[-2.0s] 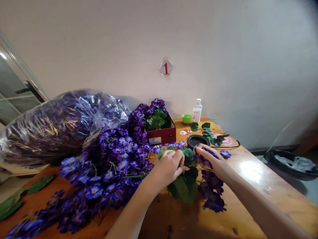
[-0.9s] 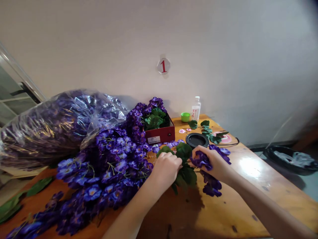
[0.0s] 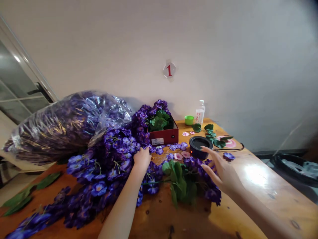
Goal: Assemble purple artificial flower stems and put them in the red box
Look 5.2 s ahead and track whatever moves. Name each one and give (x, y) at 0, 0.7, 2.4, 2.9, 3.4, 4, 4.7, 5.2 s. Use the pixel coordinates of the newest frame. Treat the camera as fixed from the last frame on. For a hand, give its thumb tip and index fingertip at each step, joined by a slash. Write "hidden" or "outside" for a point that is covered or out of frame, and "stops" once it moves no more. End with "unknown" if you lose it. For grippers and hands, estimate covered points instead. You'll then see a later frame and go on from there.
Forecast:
purple flower stem with green leaves: (185, 177) (185, 177) (185, 177) (188, 177) (180, 141) (162, 136) (168, 134) (169, 134)
small purple flower sprig: (147, 150) (181, 152) (238, 169) (236, 211) (210, 203) (185, 196) (182, 196) (182, 195)
left hand: (149, 154)/(148, 150) (184, 152)/(186, 143) (200, 177)/(196, 195) (162, 181)/(166, 182) (173, 175)/(173, 177) (170, 166)/(170, 166) (171, 148)/(161, 146) (165, 146)/(163, 148)
right hand: (202, 164)/(203, 148) (189, 151)/(188, 147) (230, 163)/(225, 165) (224, 210)/(222, 208) (173, 195)/(166, 192) (179, 195)/(176, 194) (182, 195)/(175, 187) (181, 196)/(175, 189)

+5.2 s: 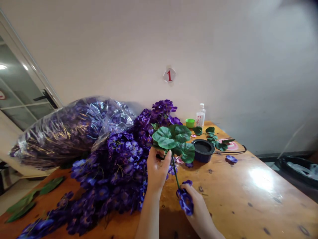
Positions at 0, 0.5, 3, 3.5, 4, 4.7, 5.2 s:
purple flower stem with green leaves: (170, 137) (165, 138) (172, 145) (168, 146) (173, 149) (183, 164) (183, 171)
small purple flower sprig: (185, 199) (185, 202) hidden hidden hidden (209, 164) (234, 151)
left hand: (167, 149)/(165, 151) (152, 148)/(159, 149) (150, 158)/(155, 156) (161, 156)/(158, 147) (167, 155)/(169, 154) (181, 171)/(180, 175) (176, 167)/(174, 170)
right hand: (184, 200)/(178, 193) (177, 197)/(176, 198) unknown

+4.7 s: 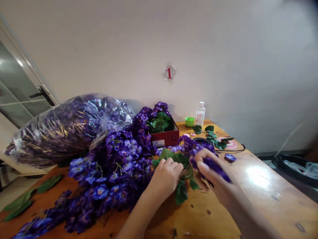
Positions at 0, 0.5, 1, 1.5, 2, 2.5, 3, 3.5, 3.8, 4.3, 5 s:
purple flower stem with green leaves: (183, 163) (182, 170) (179, 173) (179, 174) (177, 171) (181, 177) (180, 179) (180, 180) (178, 180) (180, 185) (176, 183)
small purple flower sprig: (210, 164) (235, 150) (221, 139) (212, 132) (206, 127) (193, 150) (192, 153) (192, 154) (190, 159) (191, 166) hidden
left hand: (180, 170)/(179, 174) (175, 166)/(173, 169) (173, 171)/(171, 175) (172, 171)/(171, 175) (168, 168)/(168, 173) (175, 171)/(171, 176) (174, 172)/(170, 177) (175, 173)/(171, 178) (173, 173)/(169, 178) (174, 176)/(172, 182) (172, 181)/(170, 185)
right hand: (199, 168)/(199, 171) (223, 138)/(220, 145) (194, 137)/(196, 138) (196, 136)/(197, 138) (199, 130)/(200, 131) (185, 144)/(186, 149) (184, 148)/(182, 150) (182, 149)/(180, 150) (182, 168)/(178, 152) (183, 170)/(180, 157) (149, 150)/(150, 148)

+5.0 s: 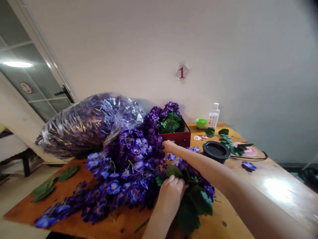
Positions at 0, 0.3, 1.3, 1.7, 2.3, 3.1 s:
purple flower stem with green leaves: (190, 187) (189, 187) (191, 196) (191, 196) (191, 196) (173, 152)
small purple flower sprig: (160, 144) (180, 149) (184, 158) (177, 156) (223, 226) (186, 230)
left hand: (183, 184)/(182, 188) (182, 184)/(180, 185) (176, 170)/(177, 170) (171, 171)/(173, 190) unknown
right hand: (159, 150)/(160, 148) (179, 141)/(180, 142) (194, 174)/(196, 178) (191, 199)/(186, 175) (209, 229)/(209, 220) (177, 232)/(171, 227)

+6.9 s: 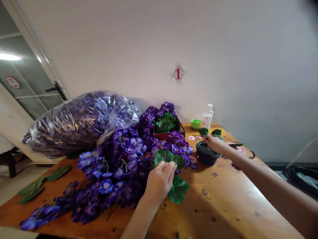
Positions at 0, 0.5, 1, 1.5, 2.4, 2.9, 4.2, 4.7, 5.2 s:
purple flower stem with green leaves: (175, 163) (174, 163) (174, 164) (175, 164) (180, 165) (181, 165) (180, 166) (178, 170) (170, 149)
small purple flower sprig: hidden hidden hidden hidden (198, 147) (200, 149) (199, 152) (191, 153) hidden
left hand: (174, 167)/(175, 169) (174, 169)/(175, 170) (173, 169)/(174, 170) (172, 169)/(174, 169) (180, 170)/(181, 169) (180, 170)/(182, 169) (177, 170)/(177, 172) (172, 169)/(173, 171) (152, 151)/(155, 155)

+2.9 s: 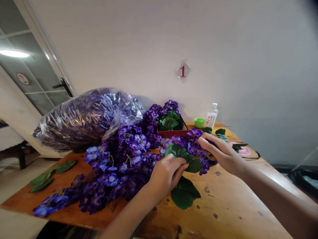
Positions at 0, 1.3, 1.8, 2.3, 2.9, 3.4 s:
purple flower stem with green leaves: (186, 162) (184, 163) (182, 166) (175, 145) (172, 147) (177, 146)
small purple flower sprig: (206, 146) (204, 150) (196, 149) hidden hidden hidden
left hand: (185, 166)/(186, 165) (181, 166)/(181, 168) (177, 165)/(177, 167) (158, 147)/(160, 151) (160, 161)/(157, 156) (160, 148)/(161, 157)
right hand: (199, 140)/(205, 149) (200, 157)/(195, 151) (205, 160)/(202, 142) unknown

